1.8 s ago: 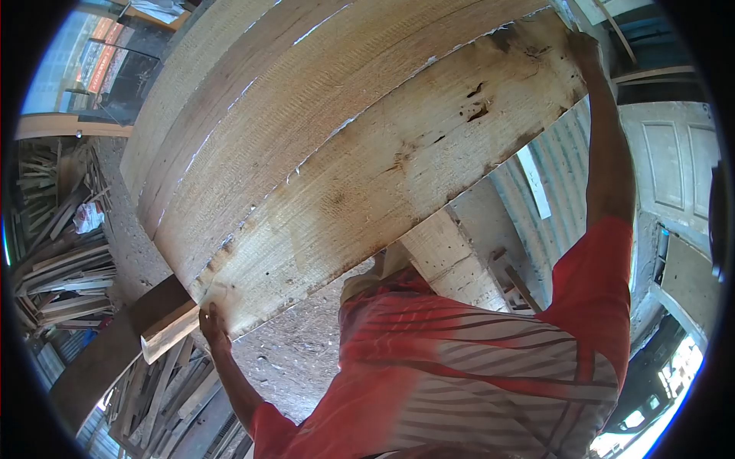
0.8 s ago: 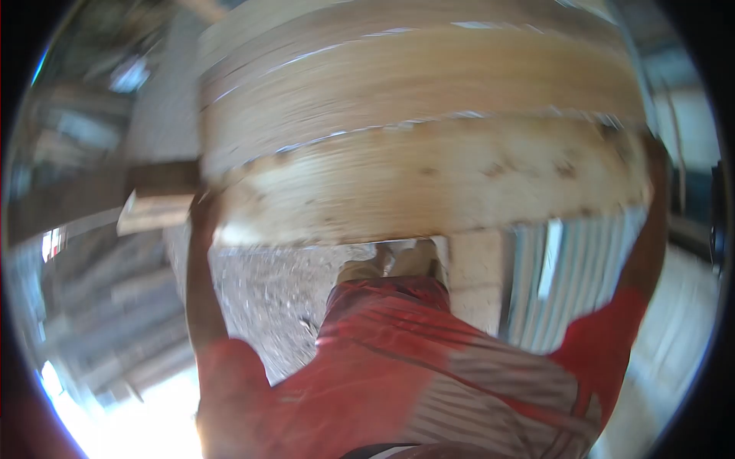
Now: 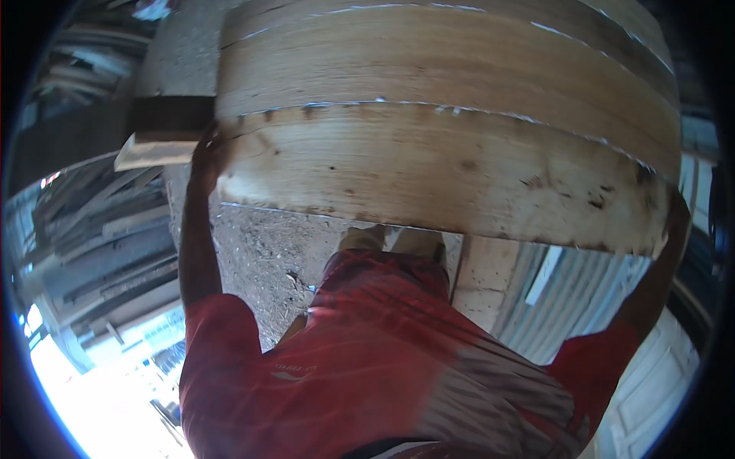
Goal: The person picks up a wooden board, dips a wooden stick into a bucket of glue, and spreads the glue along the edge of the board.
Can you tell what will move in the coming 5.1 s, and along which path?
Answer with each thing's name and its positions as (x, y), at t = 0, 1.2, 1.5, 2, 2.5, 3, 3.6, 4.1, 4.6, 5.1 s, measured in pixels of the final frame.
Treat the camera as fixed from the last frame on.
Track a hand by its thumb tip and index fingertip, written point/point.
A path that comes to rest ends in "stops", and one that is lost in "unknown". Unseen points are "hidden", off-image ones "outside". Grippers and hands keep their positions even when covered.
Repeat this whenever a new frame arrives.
wooden board with dark stain: (155, 154) (155, 154) (186, 173) (171, 233) (269, 312) (274, 300) (262, 308) (238, 303) (215, 294) (196, 284)
thin flat wooden stick: hidden (693, 239) (450, 365) (307, 368) (287, 372) (274, 373) (301, 424) hidden hidden hidden
left hand: (220, 137)/(217, 120) (163, 172)/(147, 173) (157, 157)/(155, 153) (161, 231)/(161, 215) (264, 325)/(260, 315) (275, 258)/(287, 261) (235, 275)/(250, 272) (200, 307)/(206, 295) (184, 317)/(190, 298) (167, 322)/(170, 302)
right hand: (680, 194)/(680, 188) (696, 259)/(696, 242) (429, 353)/(454, 327) (293, 358)/(308, 344) (270, 359)/(290, 350) (263, 357)/(283, 356) (293, 418)/(312, 413) (351, 382)/(363, 366) (347, 366)/(361, 350) (339, 376)/(356, 361)

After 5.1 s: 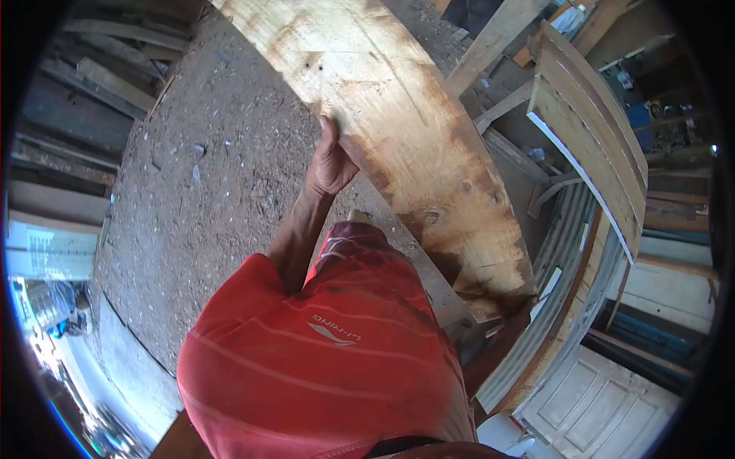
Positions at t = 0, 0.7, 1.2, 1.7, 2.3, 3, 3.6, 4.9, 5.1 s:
wooden board with dark stain: (390, 126) (375, 162) (370, 169) (420, 198) (420, 204) (482, 227) (517, 188) (532, 182) (537, 186)
thin flat wooden stick: hidden hidden hidden (492, 314) (491, 334) (557, 339) (581, 308) (587, 281) (584, 282)
left hand: (322, 115)/(358, 98) (404, 61)/(419, 62) (386, 68)/(406, 67) (394, 61)/(419, 61) (346, 111)/(369, 111) (295, 119)/(321, 115) (378, 99)/(410, 98) stops
right hand: (536, 298)/(524, 297) (544, 340)/(546, 321) (542, 321)/(543, 303) (529, 318)/(529, 293) (522, 333)/(525, 316) (590, 332)/(590, 314) (607, 307)/(608, 293) (616, 280)/(614, 269) (613, 281)/(610, 270)

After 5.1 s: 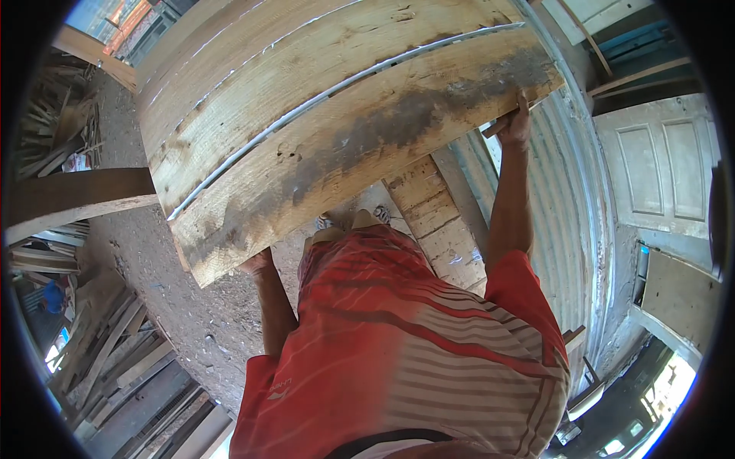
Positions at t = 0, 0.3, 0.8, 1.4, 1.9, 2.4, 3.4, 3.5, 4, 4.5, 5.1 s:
wooden board with dark stain: (356, 138) (352, 139) (360, 133) (382, 177) (399, 199) (407, 248) (340, 256) (341, 252) (337, 271) (358, 243) (411, 294)
thin flat wooden stick: (497, 127) (497, 123) (497, 122) (517, 165) (535, 210) (558, 272) (415, 361) (426, 360) (439, 347) (446, 387) hidden
left hand: (221, 242)/(229, 216) (221, 245)/(228, 219) (222, 242)/(228, 219) (230, 289)/(242, 271) (292, 213)/(277, 185) (283, 272)/(267, 245) (297, 270)/(284, 235) (297, 269)/(283, 234) (302, 264)/(296, 239) (293, 268)/(296, 244) (312, 340)/(302, 317)
right hand: (520, 94)/(509, 87) (519, 90)/(507, 83) (519, 91)/(508, 84) (540, 135)/(530, 121) (559, 185)/(553, 174) (568, 257)/(562, 249) (408, 363)/(407, 350) (416, 363)/(414, 351) (430, 355)/(428, 341) (435, 399)/(452, 387) (525, 407)/(527, 401)

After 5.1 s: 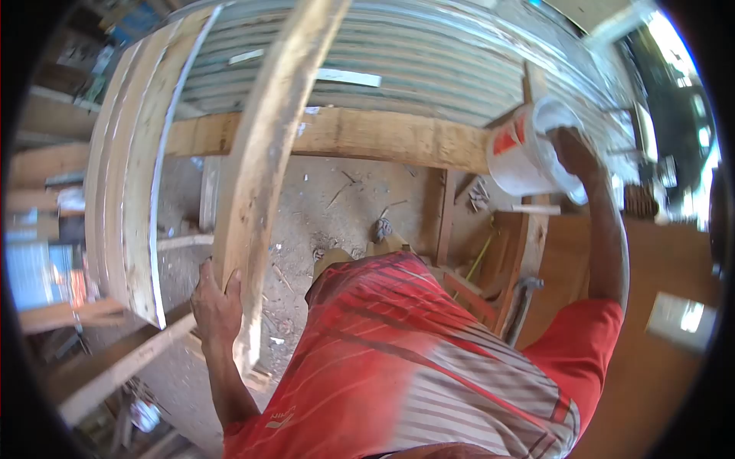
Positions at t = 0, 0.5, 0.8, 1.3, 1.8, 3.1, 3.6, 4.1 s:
wooden board with dark stain: (258, 166) (222, 229) (268, 152) (288, 105) (276, 138) (237, 178) (232, 173) (260, 146)
thin flat wooden stick: hidden hidden hidden (598, 167) hidden (340, 59) (372, 58) (348, 80)
left hand: (234, 275)/(212, 261) (219, 263)/(203, 251) (212, 273)/(197, 263) (218, 233)/(195, 208) (209, 255)/(190, 233) (203, 251)/(188, 234) (184, 249)/(173, 231) (216, 200)/(201, 188)
right hand: (558, 143)/(553, 138) (556, 145)/(547, 132) (563, 156)/(562, 156) (608, 180)/(601, 183) (603, 175)/(597, 174) (367, 74)/(337, 51) (386, 87)/(360, 59) (381, 95)/(353, 72)

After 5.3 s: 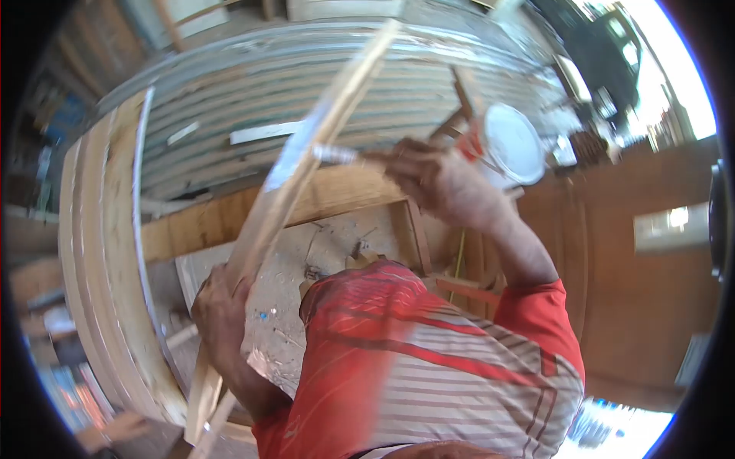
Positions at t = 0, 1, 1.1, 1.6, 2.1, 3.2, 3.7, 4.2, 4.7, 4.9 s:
wooden board with dark stain: (276, 201) (280, 187) (276, 183) (273, 197) (276, 203) (269, 202) (253, 226) (261, 215) stops
thin flat wooden stick: (362, 157) (520, 145) (531, 138) (461, 71) (393, 66) (371, 91) (345, 116) (315, 160) (337, 131) (305, 179)
right hand: (415, 171)/(387, 146) (524, 145)/(525, 151) (542, 141)/(541, 150) (477, 91)/(468, 83) (408, 80)/(391, 65) (395, 104)/(370, 86) (370, 126)/(342, 109) (348, 167)/(319, 154) (359, 156)/(325, 129) (342, 179)/(304, 162)

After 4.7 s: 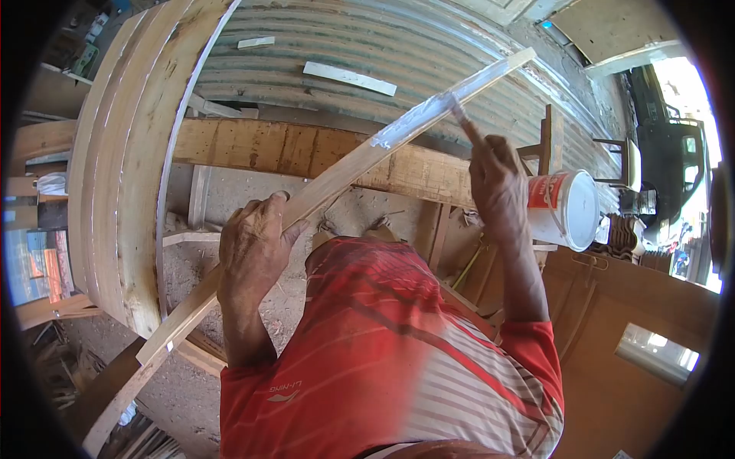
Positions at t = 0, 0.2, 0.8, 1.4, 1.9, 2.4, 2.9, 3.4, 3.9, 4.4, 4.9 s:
wooden board with dark stain: (342, 174) (345, 172) (351, 168) (353, 153) (379, 149) (406, 126) (378, 147) (391, 150) (384, 154) (386, 152) (387, 148)
thin flat wooden stick: (470, 130) (421, 159) (468, 118) (614, 215) (590, 213) (569, 211) (607, 220) (564, 95) (561, 82) (549, 90) (552, 86)
left hand: (301, 225)/(280, 203) (300, 224)/(279, 202) (299, 224)/(281, 198) (284, 222)/(258, 200) (312, 217)/(271, 193) (324, 214)/(282, 188) (318, 203)/(279, 178) (323, 209)/(291, 182) (319, 206)/(294, 187) (322, 205)/(292, 184) (326, 206)/(285, 184)
right hand: (476, 162)/(463, 122) (453, 177)/(432, 144) (489, 138)/(474, 107) (616, 205)/(613, 193) (562, 205)/(561, 206) (570, 213)/(571, 219) (611, 224)/(604, 217) (571, 106)/(565, 92) (566, 99)/(558, 78) (557, 104)/(549, 84) (559, 99)/(551, 75)

